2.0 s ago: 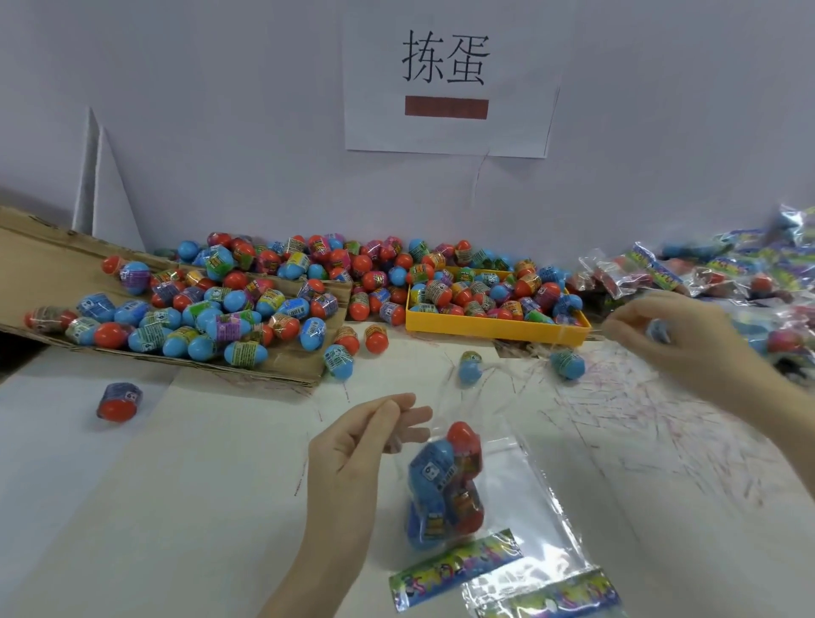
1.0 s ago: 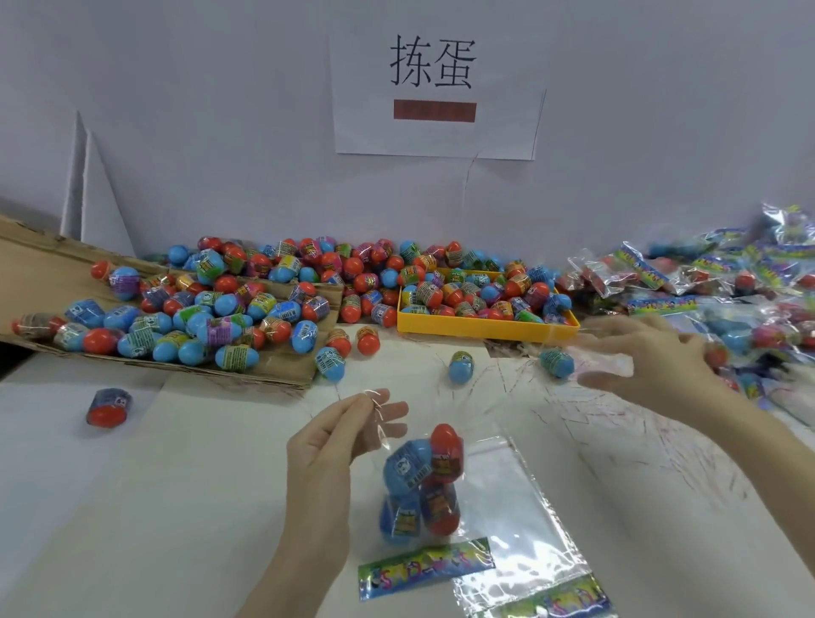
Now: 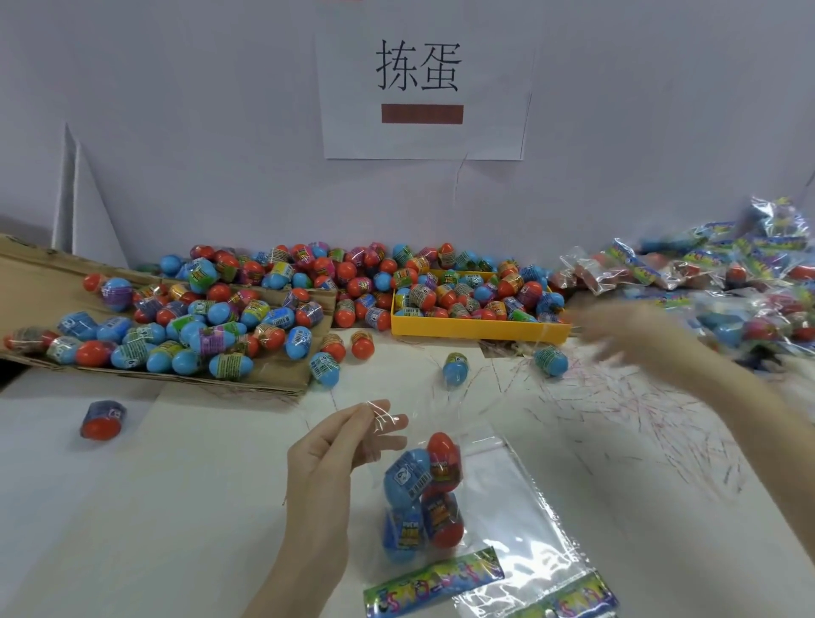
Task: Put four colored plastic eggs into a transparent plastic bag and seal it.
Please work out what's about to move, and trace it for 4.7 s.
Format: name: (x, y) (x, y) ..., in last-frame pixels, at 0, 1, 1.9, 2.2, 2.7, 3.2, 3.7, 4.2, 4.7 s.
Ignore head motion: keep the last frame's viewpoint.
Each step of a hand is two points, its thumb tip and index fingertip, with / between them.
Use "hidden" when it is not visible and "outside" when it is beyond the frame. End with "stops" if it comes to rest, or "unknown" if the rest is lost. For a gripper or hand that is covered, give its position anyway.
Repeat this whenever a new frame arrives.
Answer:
left hand: (365, 407)/(391, 405) (373, 407)/(407, 402) (398, 438)/(408, 433) (399, 441)/(409, 434) (386, 442)/(394, 436) (385, 457)/(393, 432) (381, 465)/(393, 438) (362, 460)/(388, 462) (399, 479)/(394, 452)
right hand: (574, 292)/(548, 297) (457, 433)/(434, 397) (475, 435)/(448, 424) (480, 435)/(453, 426) (477, 430)/(467, 422) (482, 441)/(474, 423) (484, 443)/(474, 435) (489, 437)/(470, 437) (488, 446)/(473, 452)

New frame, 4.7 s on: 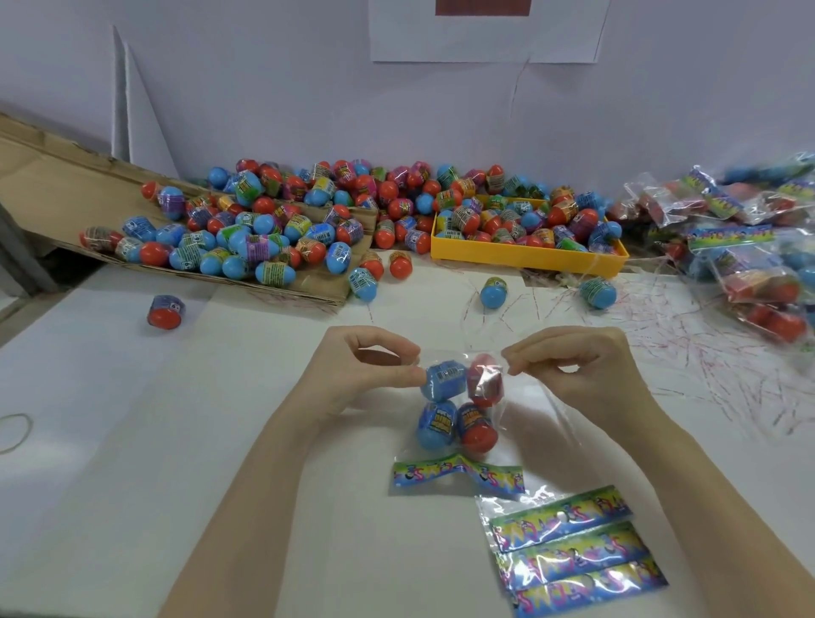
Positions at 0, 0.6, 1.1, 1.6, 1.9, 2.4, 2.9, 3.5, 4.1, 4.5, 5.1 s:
clear bag filled with four eggs: (460, 418) (472, 416) (471, 402) hidden hidden hidden hidden hidden hidden hidden hidden
clear plastic bag with colorful header: (535, 449) (535, 449) (535, 449) (535, 449) (522, 446) (511, 400) (513, 384) (497, 401) (455, 397) (459, 392) (495, 368)
left hand: (430, 380)/(426, 357) (454, 362)/(432, 323) (458, 357)/(465, 386) (503, 413)/(484, 384) (498, 435)/(486, 399) (494, 340)/(448, 322) (492, 399)/(436, 294) (489, 380)/(486, 378) (476, 339)/(488, 336) (489, 337)/(503, 347) (459, 351)/(502, 347)
right hand: (520, 364)/(505, 366) (467, 391)/(463, 343) (497, 363)/(475, 380) (540, 360)/(518, 311) (503, 434)/(502, 425) (516, 353)/(503, 334) (532, 348)/(534, 290) (505, 384)/(494, 331) (495, 343)/(496, 316) (562, 311)/(505, 326) (467, 316)/(469, 318)

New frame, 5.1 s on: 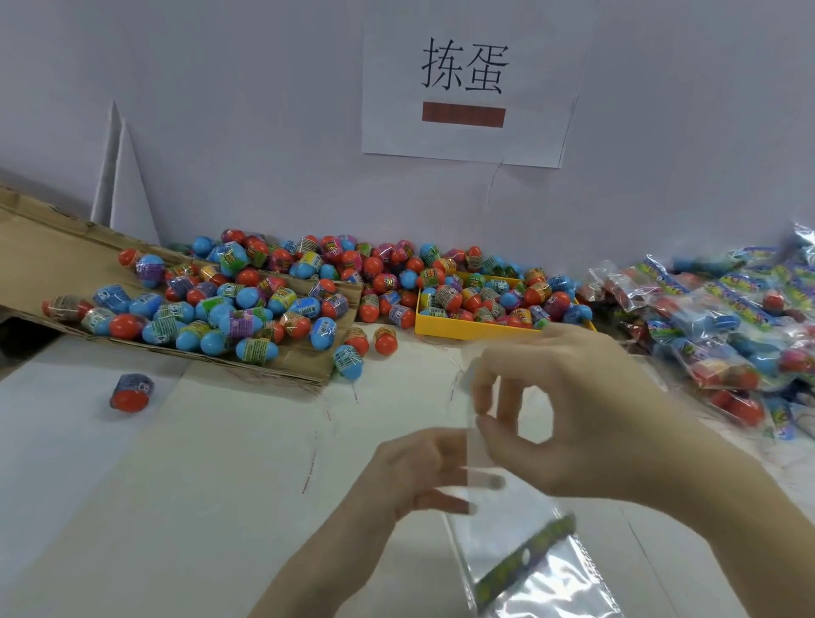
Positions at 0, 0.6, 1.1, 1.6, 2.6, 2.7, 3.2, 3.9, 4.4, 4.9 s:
clear plastic bag with colorful header: (507, 491) (454, 406) hidden hidden (461, 451) (466, 454) (470, 463) (470, 469) (469, 477) (465, 482)
red egg with pink wrapper: hidden hidden hidden hidden (503, 342) (502, 355) (492, 387) (489, 386) (469, 417) (443, 449)
left hand: (473, 476)/(502, 450) (436, 491)/(424, 477) unknown
right hand: (470, 422)/(472, 425) (420, 245)/(444, 248) (405, 322)/(413, 302) (344, 279)/(366, 254) (484, 374)/(476, 316) (487, 393)/(474, 330) (498, 413)/(471, 363) (487, 388)/(459, 369) (457, 407)/(455, 388) (460, 460)/(438, 433)

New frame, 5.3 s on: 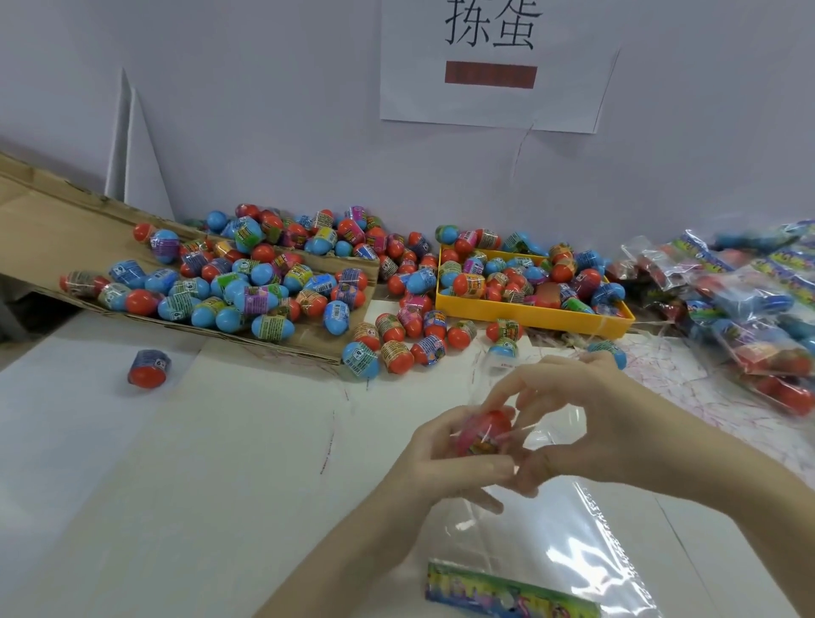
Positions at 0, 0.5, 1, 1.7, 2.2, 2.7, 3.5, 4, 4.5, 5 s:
clear plastic bag with colorful header: (518, 491) (527, 504) (508, 477) (501, 462) (497, 473) (500, 478) (490, 477) (490, 470) (490, 462) (491, 461)
red egg with pink wrapper: (483, 435) (485, 455) (473, 468) (468, 464) (472, 469) (469, 466) (467, 474) (468, 469) (468, 465) (474, 469)
blue egg with olive wrapper: (503, 353) (503, 353) (503, 353) (534, 300) (509, 395) (510, 435) (509, 477) (508, 471) (508, 464) (512, 474)
blue egg with green wrapper: (360, 361) (360, 361) (360, 361) (360, 361) (360, 361) (360, 361) (360, 361) (431, 351) (511, 340) (481, 396)
left hand: (525, 471)/(525, 428) (536, 464)/(523, 431) (505, 425)/(506, 428) (489, 416)/(485, 405) (497, 422)/(494, 408) (486, 405)/(490, 400) (481, 402)/(480, 406) unknown
right hand: (496, 493)/(474, 425) (496, 454)/(493, 434) (494, 326)/(508, 329) (550, 319)/(532, 270) (498, 400)/(463, 367) (494, 427)/(477, 412) (418, 303)/(422, 301) unknown

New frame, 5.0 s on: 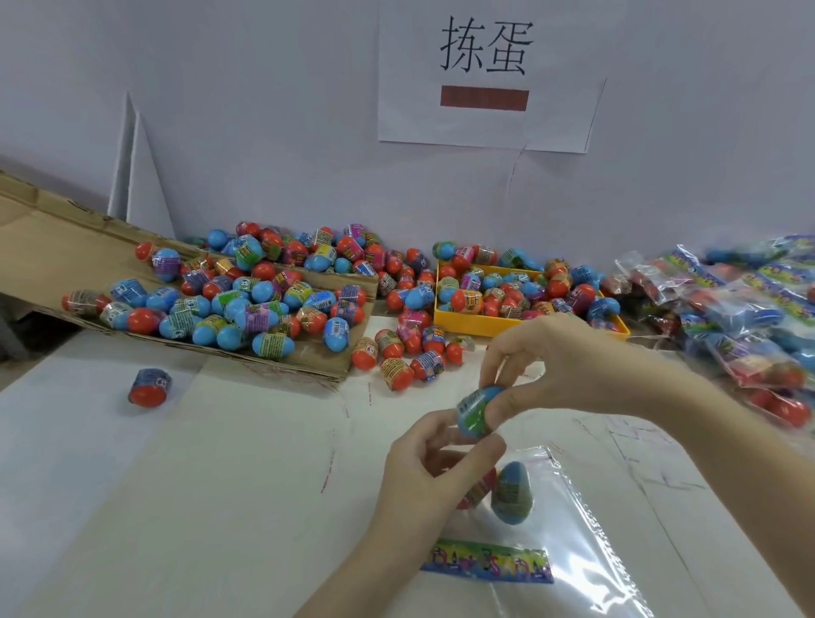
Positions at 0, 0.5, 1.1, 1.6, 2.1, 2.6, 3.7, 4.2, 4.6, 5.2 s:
clear plastic bag with colorful header: (492, 479) (478, 476) (479, 474) (480, 479) (475, 478) (481, 497) (465, 507) stops
red egg with pink wrapper: (475, 487) (459, 485) (460, 493) (457, 500) (454, 495) (459, 512) (442, 529) (444, 536) stops
blue egg with olive wrapper: (512, 492) (496, 489) (499, 490) (502, 500) (498, 499) (507, 522) (489, 523) (490, 527) (492, 531) (492, 523)
blue egg with green wrapper: (480, 412) (451, 429) (451, 434) (455, 446) (450, 440) (460, 463) (443, 477) (449, 481) (447, 488) (446, 481)
red egg with orange wrapper: (397, 375) (397, 375) (422, 271) (486, 384) (492, 446) (502, 469) (473, 470) (477, 475) (477, 477) (483, 468)
left hand: (506, 445)/(494, 417) (492, 425)/(477, 424) (485, 426)/(464, 413) (496, 438)/(496, 430) (483, 428)/(481, 415) (494, 461)/(505, 446) (441, 404)/(464, 399) (443, 409)/(470, 416) (431, 409)/(455, 405) (411, 397)/(438, 401)
right hand: (470, 416)/(470, 393) (403, 343)/(408, 340) (401, 291)/(412, 283) (471, 389)/(468, 368) (482, 408)/(474, 412) (484, 384)/(490, 357) (444, 405)/(438, 390) (457, 369)/(479, 394) (494, 352)/(499, 368) (692, 355)/(685, 333)

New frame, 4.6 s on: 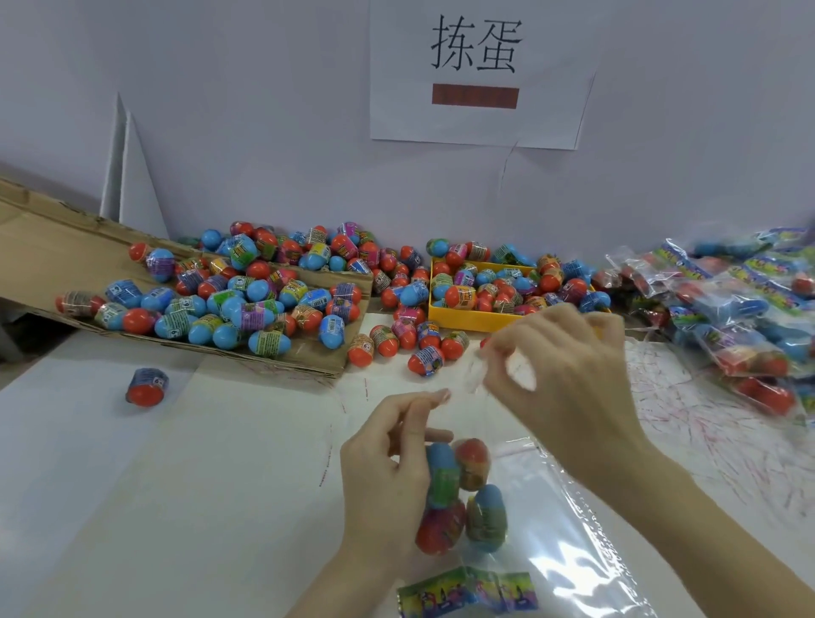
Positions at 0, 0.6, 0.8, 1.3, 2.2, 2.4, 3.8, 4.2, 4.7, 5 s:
clear plastic bag with colorful header: (463, 503) (464, 500) (462, 499) (463, 499) (466, 499) (466, 501) (474, 512) (482, 516) (478, 523) (478, 523)
red egg with pink wrapper: (441, 526) (442, 523) (439, 523) (440, 524) (442, 520) (442, 521) (453, 514) (460, 524) (456, 532) (454, 531)
blue egg with olive wrapper: (486, 517) (488, 510) (486, 512) (487, 512) (489, 511) (491, 512) (499, 516) (508, 521) (505, 529) (503, 526)
red egg with orange wrapper: (471, 464) (472, 456) (471, 457) (470, 457) (476, 457) (478, 458) (482, 458) (487, 463) stops
left hand: (426, 401)/(449, 396) (406, 390)/(433, 394) (404, 389)/(432, 394) (404, 389)/(434, 393) (406, 388)/(436, 390) (406, 387)/(436, 389) (429, 428)/(443, 415) (429, 449)/(439, 426) (414, 460)/(433, 454) (449, 481)/(435, 450)
right hand: (486, 345)/(492, 360) (679, 345)/(673, 324) (678, 337)/(691, 351) (654, 356)/(638, 298) (776, 258)/(708, 256) (591, 315)/(640, 227) (516, 439)/(504, 423) (519, 438)/(511, 430) (526, 451)/(524, 461) (518, 462)/(520, 466)

